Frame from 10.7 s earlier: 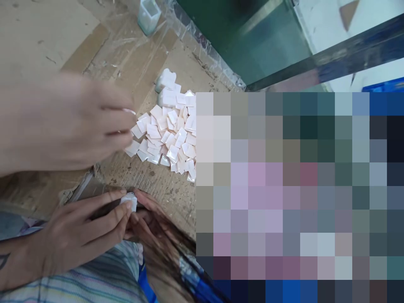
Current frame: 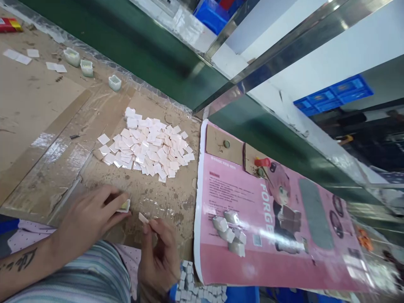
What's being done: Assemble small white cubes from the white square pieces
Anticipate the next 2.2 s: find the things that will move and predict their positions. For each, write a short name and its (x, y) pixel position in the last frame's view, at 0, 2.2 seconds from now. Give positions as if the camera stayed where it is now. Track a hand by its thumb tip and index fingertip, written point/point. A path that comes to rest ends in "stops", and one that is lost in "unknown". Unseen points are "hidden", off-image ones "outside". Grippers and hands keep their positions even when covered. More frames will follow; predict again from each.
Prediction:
white square piece: (143, 218) (121, 212)
left hand: (124, 210)/(126, 198) (109, 209)/(119, 197)
right hand: (147, 230)/(147, 225) (130, 233)/(117, 219)

